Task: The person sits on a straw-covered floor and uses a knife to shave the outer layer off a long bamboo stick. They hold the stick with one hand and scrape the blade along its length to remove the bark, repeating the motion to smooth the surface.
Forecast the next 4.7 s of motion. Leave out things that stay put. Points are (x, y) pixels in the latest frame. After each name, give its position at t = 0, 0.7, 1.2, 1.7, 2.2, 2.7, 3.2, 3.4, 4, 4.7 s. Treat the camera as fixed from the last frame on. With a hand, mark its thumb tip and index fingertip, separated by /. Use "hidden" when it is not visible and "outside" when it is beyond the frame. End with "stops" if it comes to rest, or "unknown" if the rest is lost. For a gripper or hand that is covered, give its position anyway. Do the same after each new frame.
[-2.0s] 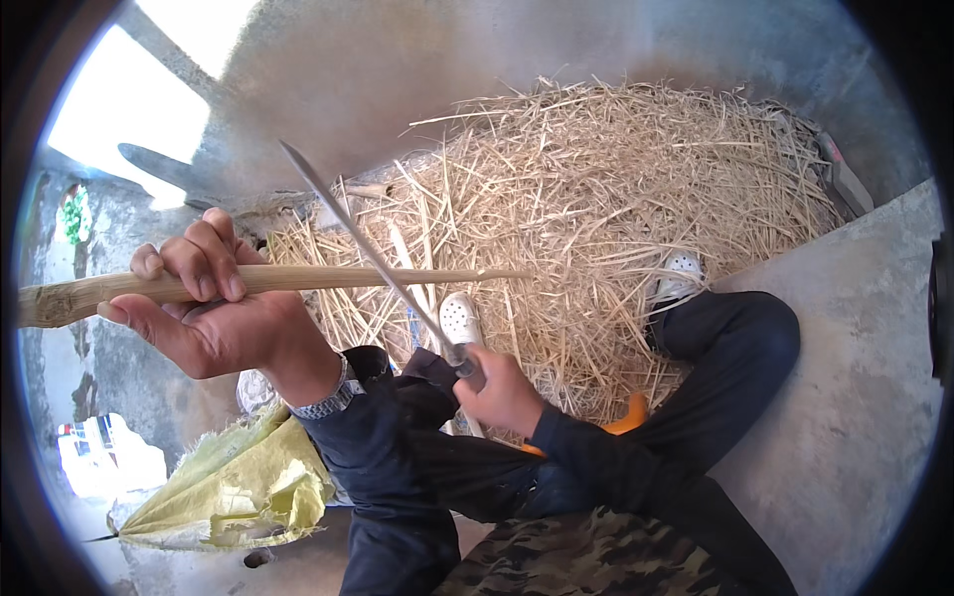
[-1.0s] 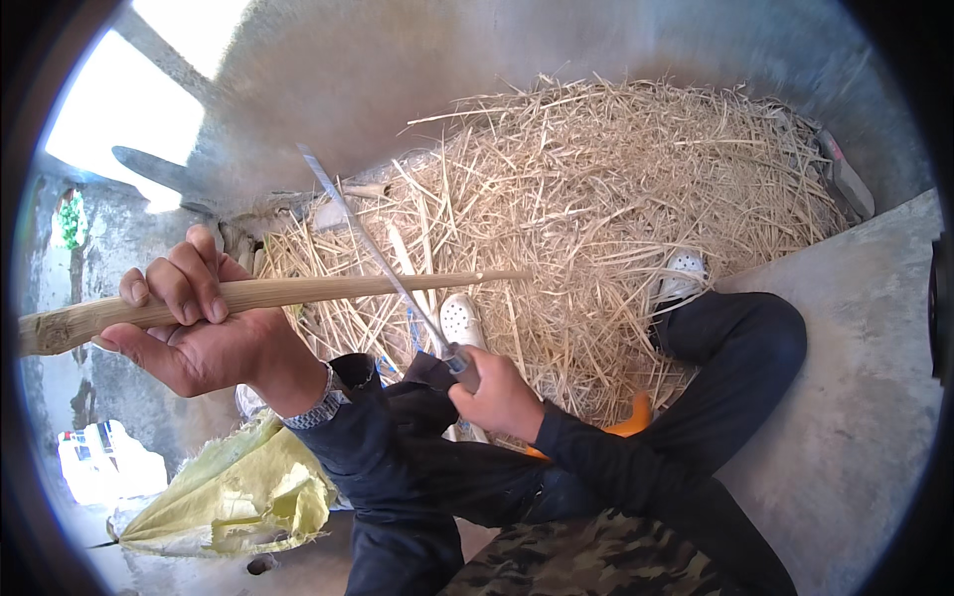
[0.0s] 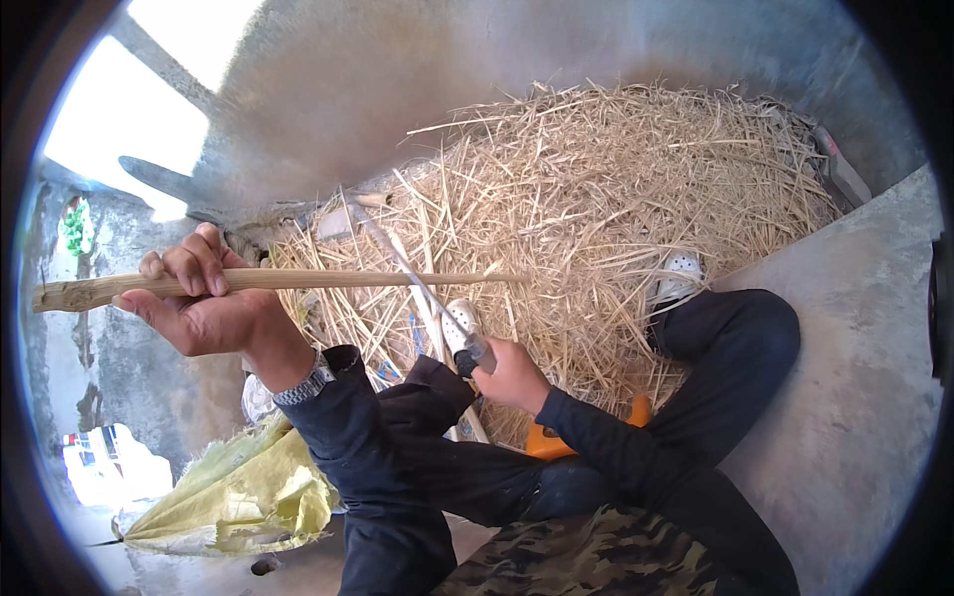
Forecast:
tapered bamboo stick: (276, 279) (274, 279) (274, 285) (274, 281) (268, 274) (270, 273) (273, 278) (272, 288) (274, 301) (291, 337)
long-bladed knife: (422, 286) (526, 292) (530, 298) (540, 299) (541, 302) (547, 313) (558, 314) (512, 305) (559, 327) (475, 295)
left hand: (118, 307)/(157, 266) (121, 321)/(165, 268) (126, 315)/(166, 268) (128, 300)/(178, 248) (122, 296)/(165, 252) (119, 295)/(165, 253) (123, 304)/(167, 254) (124, 311)/(166, 265) (135, 336)/(176, 282) (193, 381)/(239, 344)
right hand: (479, 367)/(479, 354) (547, 358)/(548, 352) (555, 360)/(559, 354) (553, 353)/(554, 346) (560, 356)/(565, 345) (556, 356)/(560, 348) (555, 356)/(559, 350) (540, 357)/(543, 348) (558, 356)/(556, 360) (507, 355)/(509, 348)

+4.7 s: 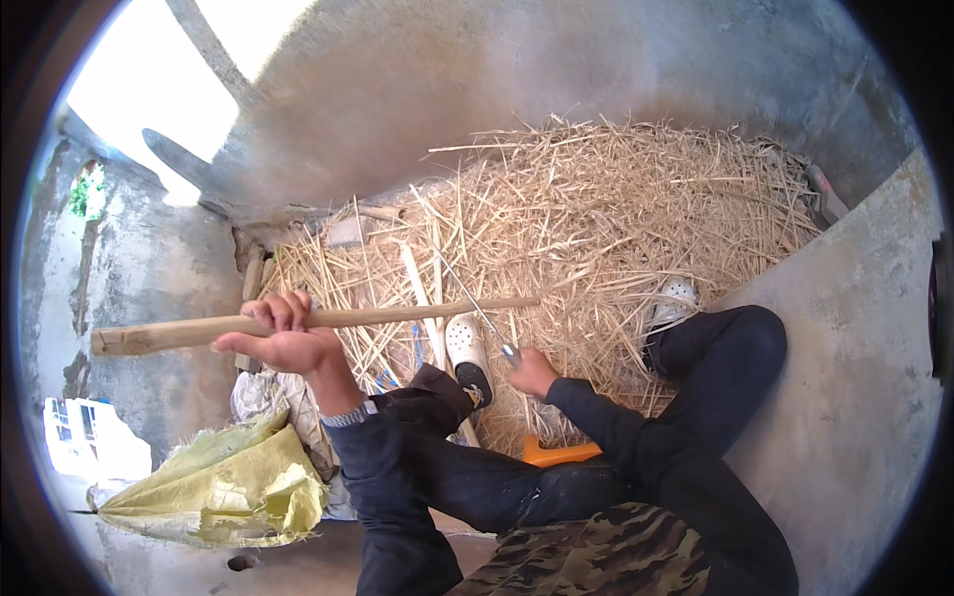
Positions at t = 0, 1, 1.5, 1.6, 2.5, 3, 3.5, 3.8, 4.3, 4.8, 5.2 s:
tapered bamboo stick: (320, 319) (342, 246) (340, 259) (344, 258) (356, 242) (345, 235) (333, 240) (355, 218) (353, 229) (343, 239) (259, 315)
long-bladed knife: (480, 310) (476, 300) (472, 312) (416, 309) (475, 316) (468, 303) (471, 309) (551, 336) (548, 337) (572, 343) (550, 323)
left hand: (215, 349)/(267, 320) (207, 244)/(265, 232) (204, 262)/(261, 249) (205, 262)/(264, 249) (215, 233)/(278, 224) (218, 231)/(281, 221) (216, 238)/(278, 222) (238, 212)/(301, 200) (230, 220)/(293, 211) (220, 233)/(275, 218) (93, 358)/(131, 327)
right hand: (507, 368)/(510, 363) (505, 366)/(507, 361) (501, 375)/(503, 368) (486, 376)/(486, 367) (513, 373)/(517, 366) (519, 368)/(523, 359) (522, 371)/(523, 365) (549, 378)/(552, 371) (550, 382)/(553, 375) (570, 380)/(576, 383) (572, 373)/(573, 373)

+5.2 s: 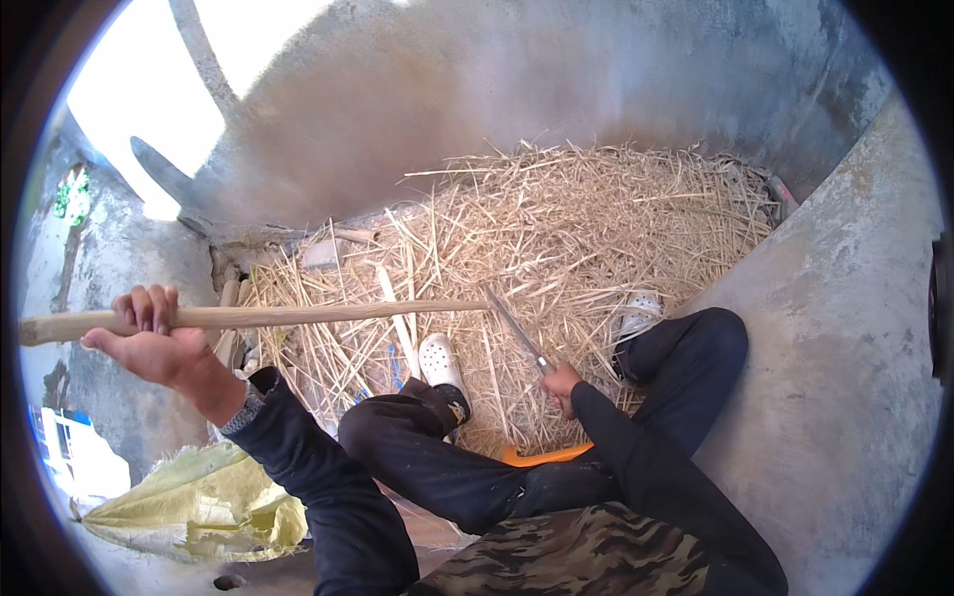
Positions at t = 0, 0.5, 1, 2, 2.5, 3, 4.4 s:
tapered bamboo stick: (256, 316) (288, 305) (292, 302) (281, 300) (212, 325) (253, 365) (373, 312)
long-bladed knife: (523, 337) (526, 334) (532, 349) (516, 350) (529, 351) (538, 358) (542, 367)
flat split bamboo stick: (411, 316) (411, 316) (411, 316) (411, 316) (411, 316) (411, 316) (333, 390)
left hand: (87, 346)/(130, 318) (195, 324)/(248, 301) (201, 303)/(247, 284) (204, 302)/(250, 285) (70, 393)/(109, 343) (221, 449)/(224, 411) (318, 438)/(298, 446)
right hand: (546, 384)/(546, 384) (538, 378)/(544, 372) (549, 387)/(554, 383) (532, 390)/(537, 388) (551, 389)/(555, 392) (552, 392)/(559, 394) (555, 395)/(561, 397)

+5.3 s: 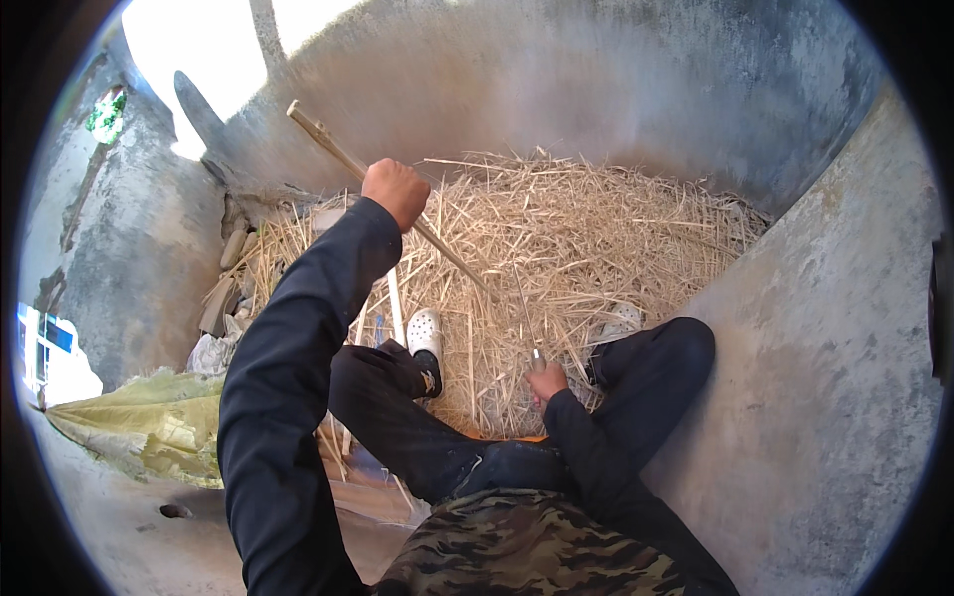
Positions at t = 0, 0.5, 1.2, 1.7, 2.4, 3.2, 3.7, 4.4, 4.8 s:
long-bladed knife: (529, 328) (509, 305) (503, 325) (499, 331) (499, 326) (502, 342) (465, 294) (507, 328) (494, 280)
flat split bamboo stick: (395, 204) (346, 259) (357, 228) (363, 217) (352, 235) (350, 232) (355, 214) (368, 221) (358, 230)
left hand: (406, 214)/(401, 206) (336, 269)/(314, 256) (359, 236)/(340, 221) (376, 228)/(363, 207) (360, 238)/(342, 221) (363, 240)/(347, 223) (374, 226)/(360, 210) (376, 230)/(364, 212) (368, 236)/(355, 217)
right hand: (528, 373)/(533, 379) (505, 357)/(511, 360) (507, 366)/(511, 363) (505, 368)/(508, 370) (508, 369)/(511, 367) (509, 377)/(513, 382) (491, 357)/(495, 346) (511, 373)/(516, 374) (500, 348)/(503, 345)

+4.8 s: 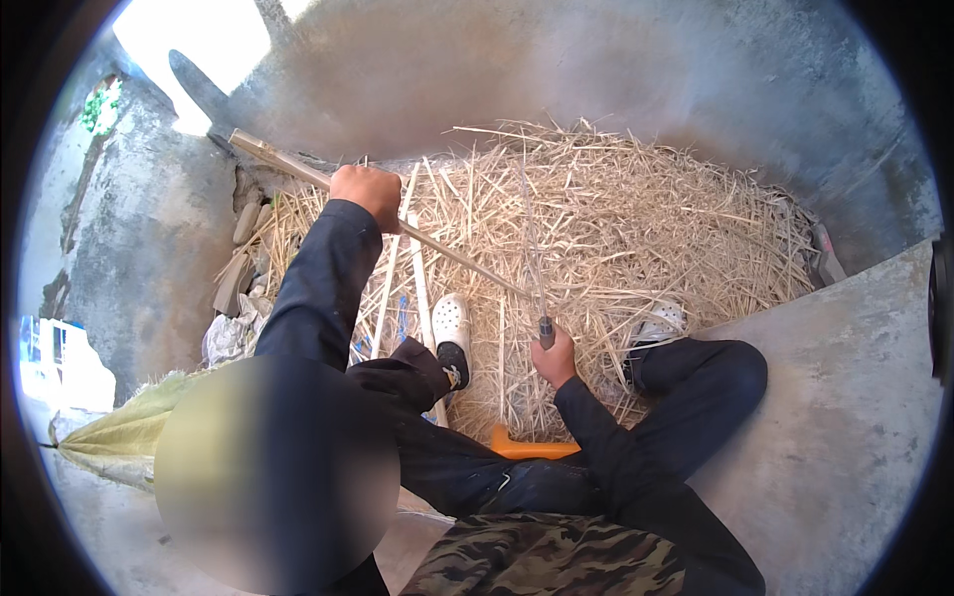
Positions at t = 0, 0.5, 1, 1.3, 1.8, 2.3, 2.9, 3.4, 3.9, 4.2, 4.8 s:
long-bladed knife: (537, 268) (527, 281) (530, 297) (552, 330) (553, 327) (545, 329) (546, 324) (545, 331) (553, 326) (541, 302) (549, 317)
flat split bamboo stick: (383, 216) (381, 215) (386, 207) (397, 205) (385, 222) (383, 221) (386, 222) (379, 226) (394, 213) (382, 226) (379, 242)
left hand: (395, 227)/(378, 203) (400, 226)/(383, 202) (400, 219)/(386, 196) (406, 219)/(392, 199) (390, 235)/(376, 214) (399, 233)/(383, 207) (398, 237)/(383, 212) (393, 239)/(377, 215) (400, 229)/(387, 207) (392, 236)/(379, 215) (386, 248)/(377, 234)
right hand: (539, 345)/(543, 340) (541, 354)/(544, 343) (538, 357)/(541, 355) (553, 378)/(558, 376) (554, 379)/(555, 383) (556, 380)/(556, 382) (553, 374)/(558, 369) (550, 378)/(553, 382) (551, 375)/(551, 378) (542, 362)/(548, 366) (550, 366)/(551, 366)

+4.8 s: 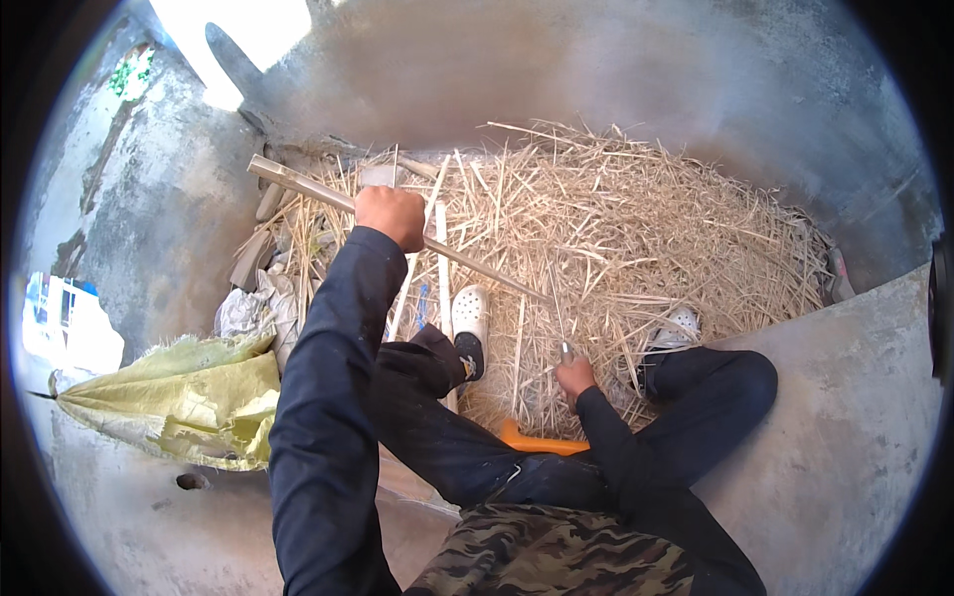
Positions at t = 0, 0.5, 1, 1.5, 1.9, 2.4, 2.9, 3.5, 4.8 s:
long-bladed knife: (560, 317) (563, 334) (564, 327) (556, 337) (563, 327) (561, 333) (547, 300) (553, 314) (558, 302)
flat split bamboo stick: (402, 231) (401, 227) (405, 235) (359, 255) (390, 258) (399, 236) (395, 229) (393, 236) (415, 210)
left hand: (409, 237)/(400, 222) (412, 237)/(403, 220) (407, 244)/(399, 225) (354, 258)/(336, 248) (403, 261)/(378, 247) (414, 246)/(401, 234) (406, 233)/(400, 222) (403, 242)/(393, 224) (426, 215)/(422, 203)
right hand: (559, 365)/(560, 366) (567, 382)/(568, 385) (564, 377)/(565, 378) (565, 381)/(566, 383) (569, 369)/(571, 370) (568, 377)/(570, 376) (559, 358)/(561, 353) (562, 366)/(564, 371) (560, 362)/(565, 368)

